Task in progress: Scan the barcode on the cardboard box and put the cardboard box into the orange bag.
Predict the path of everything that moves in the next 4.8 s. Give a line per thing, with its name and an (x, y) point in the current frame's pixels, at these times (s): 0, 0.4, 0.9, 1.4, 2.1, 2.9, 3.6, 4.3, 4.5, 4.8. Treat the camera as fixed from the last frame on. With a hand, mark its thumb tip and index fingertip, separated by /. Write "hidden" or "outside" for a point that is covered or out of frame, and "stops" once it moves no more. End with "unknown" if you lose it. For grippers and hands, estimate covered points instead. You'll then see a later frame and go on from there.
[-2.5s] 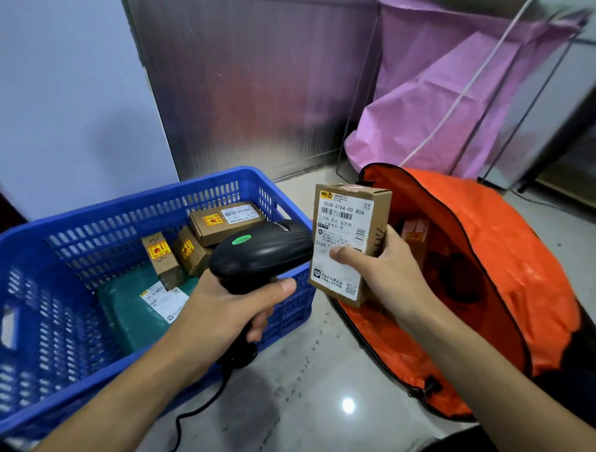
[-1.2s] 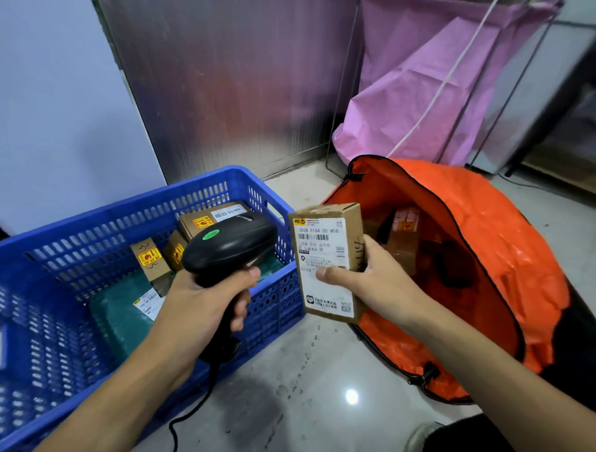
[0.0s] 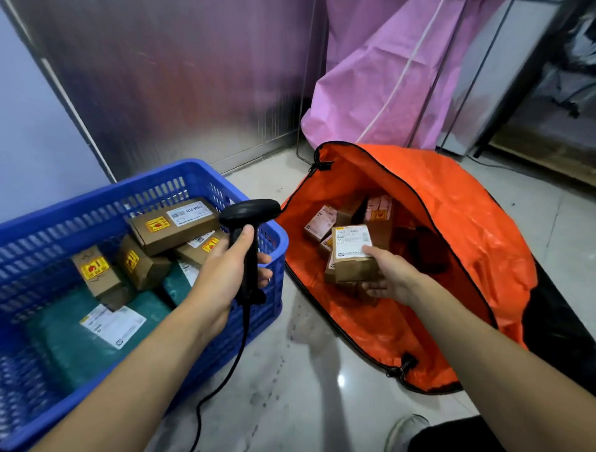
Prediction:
black handheld barcode scanner: (248, 233) (237, 226) (170, 217) (8, 220) outside outside (10, 175) (132, 253) (148, 256) (147, 253)
small cardboard box with white label: (354, 253) (334, 231) (323, 268) stops
flat wide cardboard box with yellow sticker: (174, 225) (174, 225) (174, 225) (174, 225) (174, 225) (170, 215) (272, 206) (287, 222) (281, 225) (280, 225)
left hand: (250, 223)/(260, 233) (241, 220)/(251, 231) (174, 218)/(184, 228) (15, 220)/(37, 229) outside outside (25, 174)/(40, 204) (146, 290)/(151, 291) (165, 278)/(152, 300) (168, 274)/(153, 296)
right hand: (362, 247)/(359, 259) (368, 240)/(364, 238) (302, 234)/(298, 239) (204, 234)/(200, 241) (153, 245)/(153, 252) (166, 212)/(176, 222) (283, 232)/(280, 242) (304, 234)/(314, 224) stops

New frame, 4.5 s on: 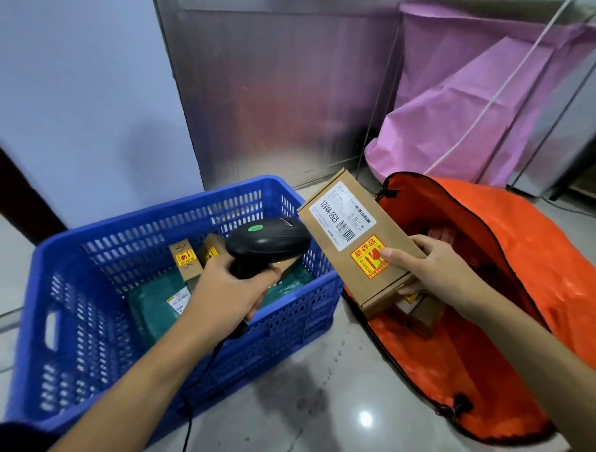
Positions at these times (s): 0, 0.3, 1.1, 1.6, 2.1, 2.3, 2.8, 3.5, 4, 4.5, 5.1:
black handheld barcode scanner: (264, 250) (263, 248) (264, 249) (312, 246) (386, 280) (420, 296) (454, 299) (425, 268) (315, 196) (125, 208) (106, 190)
flat wide cardboard box with yellow sticker: (361, 240) (361, 241) (361, 243) (394, 304) (452, 310) (468, 321) (483, 305) (484, 313) stops
left hand: (274, 269)/(261, 285) (277, 266)/(262, 282) (277, 268)/(260, 288) (324, 264)/(314, 280) (407, 284)/(395, 293) (437, 302)/(430, 310) (461, 312)/(454, 312) (431, 277)/(427, 279) (328, 204)/(316, 223) (142, 215)/(143, 217) (124, 198)/(124, 207)
right hand: (380, 251)/(386, 245) (383, 249)/(388, 244) (383, 252)/(388, 247) (434, 290)/(432, 317) (473, 324)/(454, 336) (486, 337)/(470, 344) (496, 322)/(487, 328) (460, 300)/(449, 304) (362, 232)/(358, 241) (257, 239)/(264, 254) (189, 273)/(212, 272)

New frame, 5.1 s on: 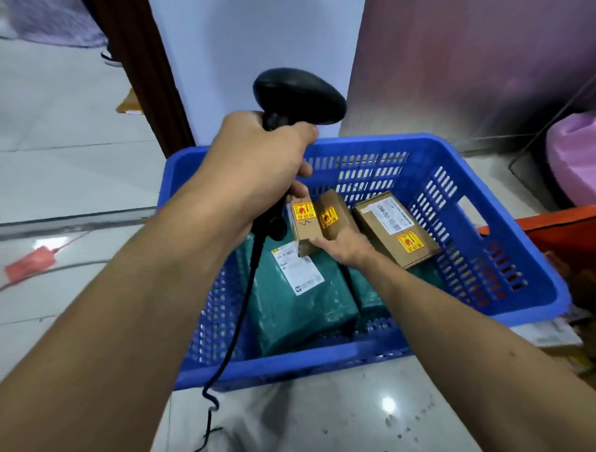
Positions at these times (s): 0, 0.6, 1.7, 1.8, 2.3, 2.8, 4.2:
black handheld barcode scanner: (293, 107) (313, 112) (492, 313) (558, 355) outside outside outside
narrow cardboard box with yellow fragile stickers: (304, 224) (318, 237) outside outside outside outside outside
left hand: (312, 125)/(307, 141) (331, 137)/(321, 154) (542, 329)/(548, 352) outside outside outside outside
right hand: (312, 235)/(331, 239) (312, 230)/(324, 239) outside outside outside outside outside

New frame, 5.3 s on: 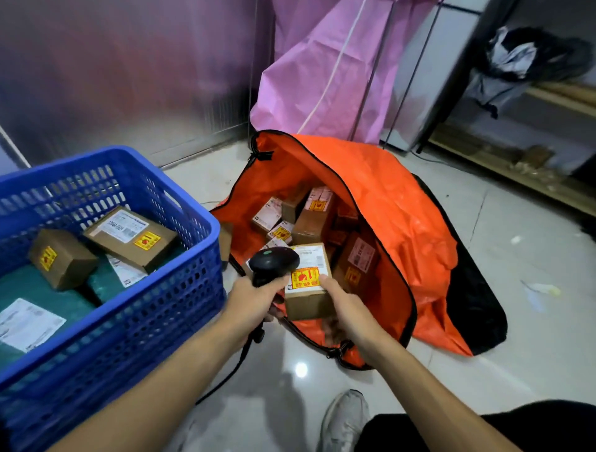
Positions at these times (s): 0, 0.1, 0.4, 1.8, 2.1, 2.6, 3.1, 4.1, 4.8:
black handheld barcode scanner: (271, 267) (287, 259) (303, 235) outside outside outside outside outside (6, 201)
narrow cardboard box with yellow fragile stickers: (307, 281) (319, 272) (340, 255) (334, 230) stops
narrow cardboard box with yellow fragile stickers: (61, 259) (61, 259) (61, 259) (61, 259) (61, 259) (61, 259) (63, 255) (78, 224) (175, 246)
left hand: (289, 273)/(285, 280) (301, 269)/(294, 282) (310, 247)/(304, 253) outside outside outside outside outside (34, 216)/(41, 220)
right hand: (321, 275)/(307, 306) (332, 271)/(320, 298) (350, 254)/(337, 274) (178, 216)/(182, 232) (90, 250)/(105, 267) (48, 260)/(62, 264) (66, 267)/(92, 249) (63, 202)/(100, 208) (182, 199)/(172, 225)

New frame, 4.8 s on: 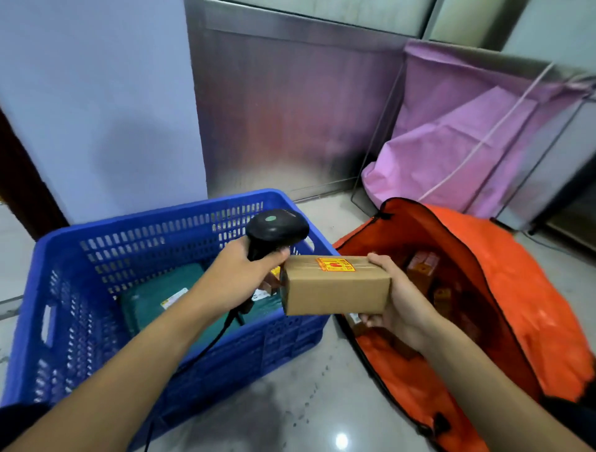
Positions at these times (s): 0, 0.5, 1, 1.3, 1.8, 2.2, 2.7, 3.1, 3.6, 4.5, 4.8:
black handheld barcode scanner: (274, 235) (306, 254) (316, 237) (298, 249) (308, 314) (302, 267) (310, 260) (318, 272) (324, 254) (324, 263) (325, 264)
narrow cardboard box with yellow fragile stickers: (335, 284) (372, 299) (381, 277) (373, 248) (383, 258) (393, 253) (376, 263) (385, 275) (385, 271) (401, 268) (401, 268)
left hand: (285, 247)/(286, 250) (325, 265)/(306, 280) (349, 262)/(326, 258) (323, 231)/(318, 251) (327, 245)/(349, 276) (326, 245)/(323, 267) (344, 272)/(338, 280) (354, 285)/(342, 292) (343, 265)/(335, 276) (341, 283)/(334, 292) (340, 285)/(331, 295)
right hand: (367, 253)/(345, 269) (394, 270)/(372, 290) (404, 251)/(378, 272) (425, 236)/(384, 261) (365, 286)/(365, 273) (385, 267)/(377, 264) (384, 268)/(372, 269) (382, 267)/(369, 260) (375, 272)/(371, 262) (389, 269)/(398, 256) (387, 269)/(398, 258)

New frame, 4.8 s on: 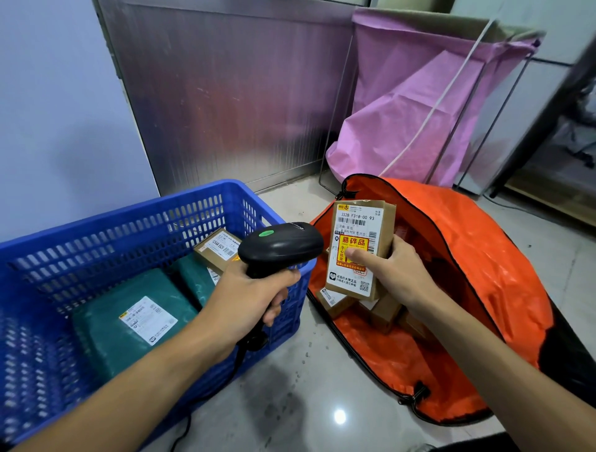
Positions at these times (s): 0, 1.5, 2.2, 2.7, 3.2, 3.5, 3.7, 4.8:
black handheld barcode scanner: (277, 253) (307, 256) (282, 249) (313, 238) (376, 272) (375, 270) (367, 264) (56, 212)
narrow cardboard box with yellow fragile stickers: (360, 248) (408, 302) (389, 287) (387, 294) (424, 323) (439, 301) (447, 306) hidden
left hand: (295, 274)/(287, 286) (332, 271)/(313, 284) (302, 250)/(298, 264) (319, 244)/(320, 247) (383, 280)/(382, 281) (381, 278)/(381, 278) (373, 271)/(373, 271) (76, 216)/(77, 222)
right hand: (348, 251)/(360, 237) (399, 303)/(396, 307) (397, 288)/(390, 301) (393, 306)/(388, 310) (433, 331)/(417, 340) (440, 311)/(435, 315) (426, 310)/(423, 310) (241, 260)/(238, 270)

